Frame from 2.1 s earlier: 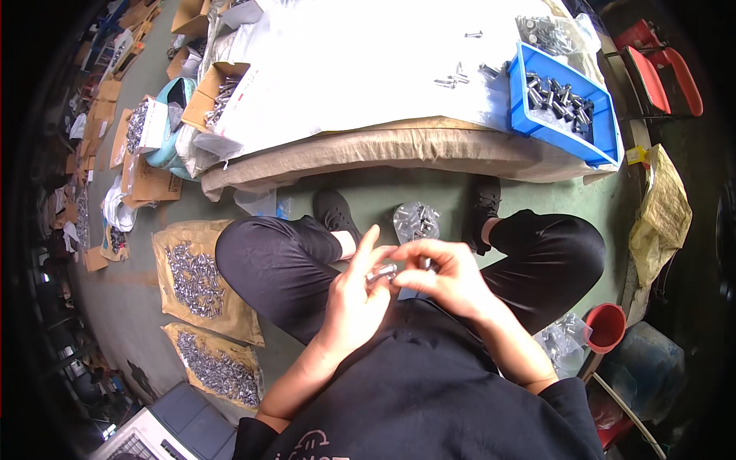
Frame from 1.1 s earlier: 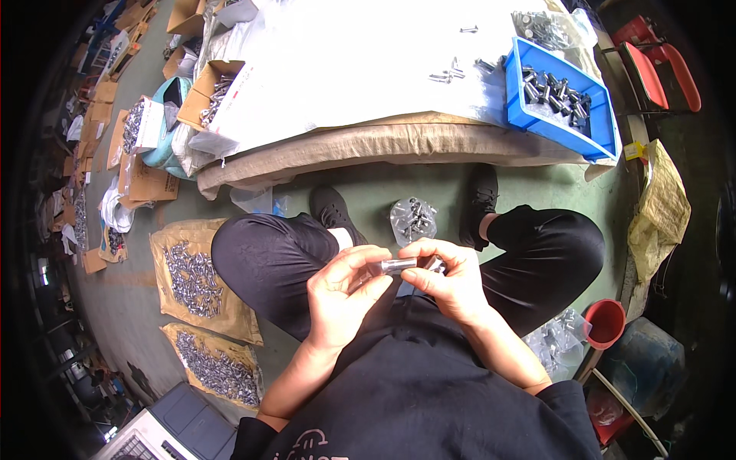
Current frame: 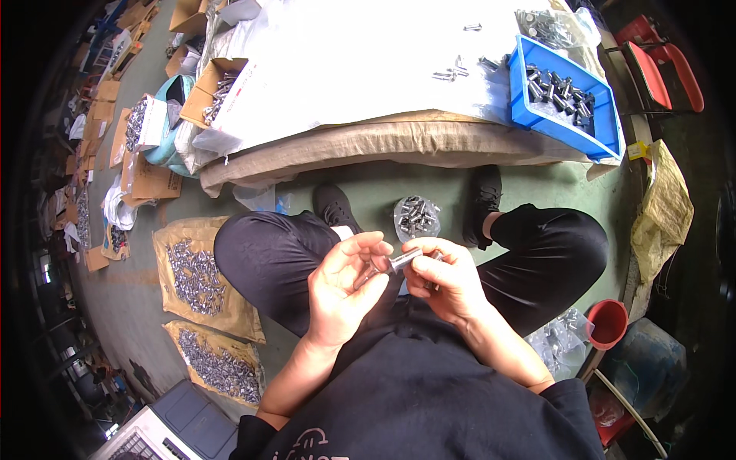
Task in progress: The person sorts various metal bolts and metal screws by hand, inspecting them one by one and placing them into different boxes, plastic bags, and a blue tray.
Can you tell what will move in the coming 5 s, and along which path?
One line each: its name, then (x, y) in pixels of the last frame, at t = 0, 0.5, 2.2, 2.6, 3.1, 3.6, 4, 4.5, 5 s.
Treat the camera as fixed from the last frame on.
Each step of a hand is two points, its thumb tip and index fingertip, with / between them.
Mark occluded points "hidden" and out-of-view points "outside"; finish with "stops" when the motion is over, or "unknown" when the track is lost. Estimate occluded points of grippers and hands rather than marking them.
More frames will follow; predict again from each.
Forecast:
handful of metal bolts: (405, 261) (424, 275) (411, 257) (428, 268) (415, 217) hidden hidden hidden hidden
left hand: (387, 276)/(377, 238) (366, 262)/(374, 232) (388, 267)/(385, 249) (393, 266)/(400, 257) (402, 234)/(394, 215) (411, 157)/(409, 140) (457, 86)/(457, 69) (454, 86)/(450, 75) (443, 84)/(444, 81)
right hand: (417, 264)/(406, 249) (434, 256)/(423, 255) (413, 260)/(405, 246) (429, 253)/(424, 253) (405, 227)/(409, 229) (434, 239)/(427, 227) (421, 227)/(416, 214) (487, 74)/(489, 70) (480, 37)/(483, 35)

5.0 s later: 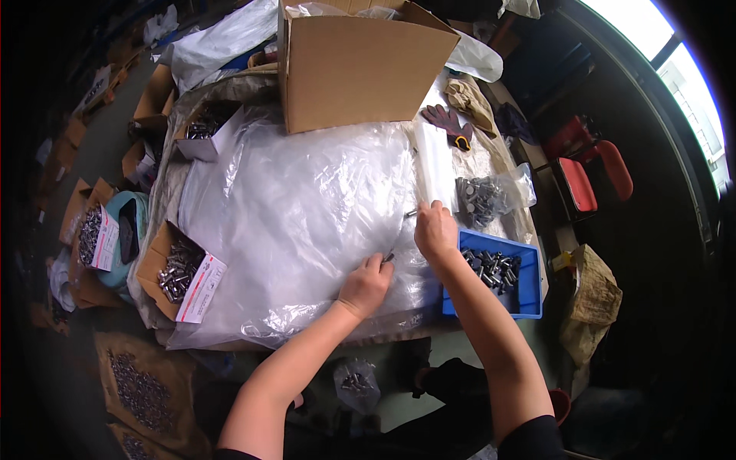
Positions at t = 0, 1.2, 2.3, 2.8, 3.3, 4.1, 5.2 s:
bunch of silver bolts: (384, 261) (346, 413) (332, 417) (279, 416) (338, 438) (346, 448) (338, 457)
single silver bolt: (412, 213) (366, 433) hidden hidden hidden hidden hidden
left hand: (385, 275)/(386, 272) (324, 398)/(342, 387) (317, 403)/(331, 396) (261, 415)/(279, 401) (315, 435)/(340, 425) (327, 448)/(350, 434) (345, 457)/(347, 442)
right hand: (424, 219)/(426, 214) (365, 426)/(368, 400) (316, 416)/(317, 404) (290, 354)/(285, 353) (363, 427)/(353, 414) (367, 437)/(359, 423) outside/(350, 430)

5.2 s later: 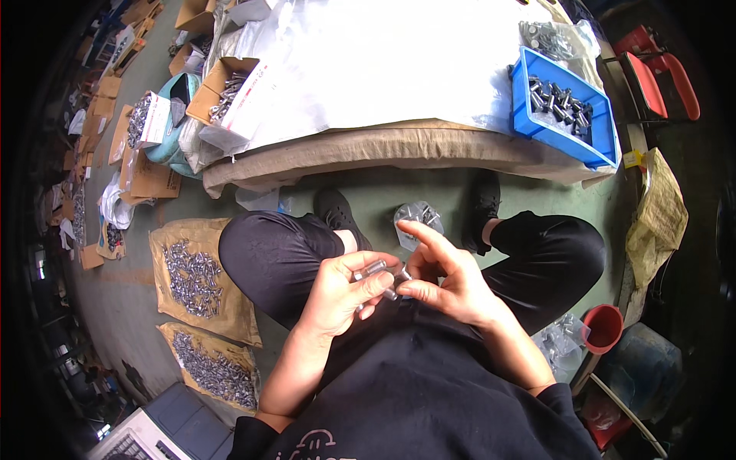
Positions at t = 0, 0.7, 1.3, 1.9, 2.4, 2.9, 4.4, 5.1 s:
bunch of silver bolts: (381, 277) (383, 268) (394, 276) (387, 284) (388, 286) (398, 280) (374, 266) (383, 272)
left hand: (389, 276)/(396, 261) (375, 272)/(384, 248) (380, 270)/(401, 258) (352, 272)/(385, 262) (378, 270)/(396, 240) (388, 256)/(404, 245) (347, 239)/(369, 232) (364, 250)/(380, 236)
right hand: (404, 289)/(401, 230) (413, 266)/(400, 261) (403, 273)/(405, 253) (414, 288)/(417, 275) (407, 294)/(409, 268) (391, 296)/(392, 261) (380, 280)/(383, 272) (382, 290)/(389, 273)

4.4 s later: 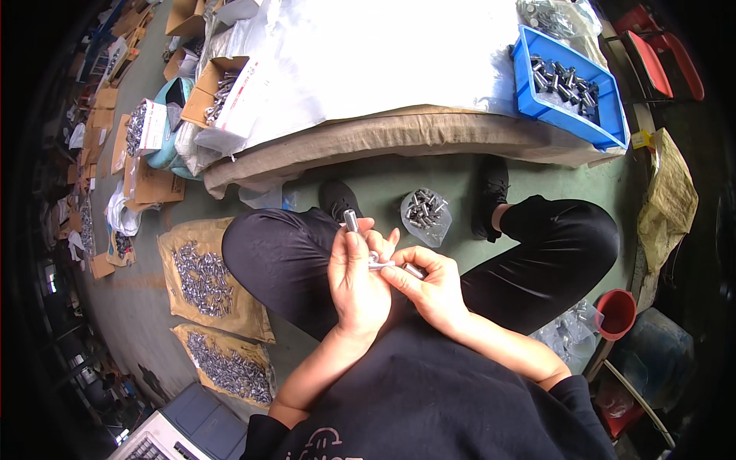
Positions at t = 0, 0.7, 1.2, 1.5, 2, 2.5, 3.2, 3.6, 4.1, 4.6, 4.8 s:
bunch of silver bolts: (379, 260) (389, 266) (384, 262) (392, 268) (387, 266) (387, 260) (394, 269) (394, 268) (391, 270) (384, 279) (380, 282)
left hand: (349, 234)/(373, 225) (367, 244)/(384, 229) (338, 242)/(354, 232) (355, 263)/(374, 261) (385, 275)/(387, 257) (378, 274)/(376, 247) (381, 276)/(380, 248) (383, 276)/(378, 248) (379, 274)/(379, 248) (364, 257)/(381, 248) (362, 258)/(379, 253)
right hand: (386, 273)/(390, 265) (389, 285)/(395, 266) (403, 273)/(394, 259) (406, 269)/(394, 255) (402, 272)/(392, 253) (424, 250)/(407, 240) (421, 269)/(406, 262) (408, 280)/(401, 265) (406, 283)/(406, 261) (392, 300)/(387, 283) (399, 294)/(387, 280)

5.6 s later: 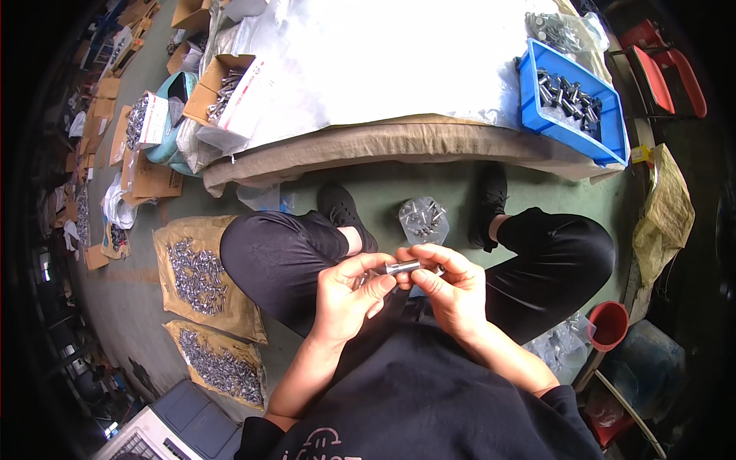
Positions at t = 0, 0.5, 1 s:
left hand: (390, 278)/(395, 260) (388, 278)/(385, 251) (384, 275)/(382, 250)

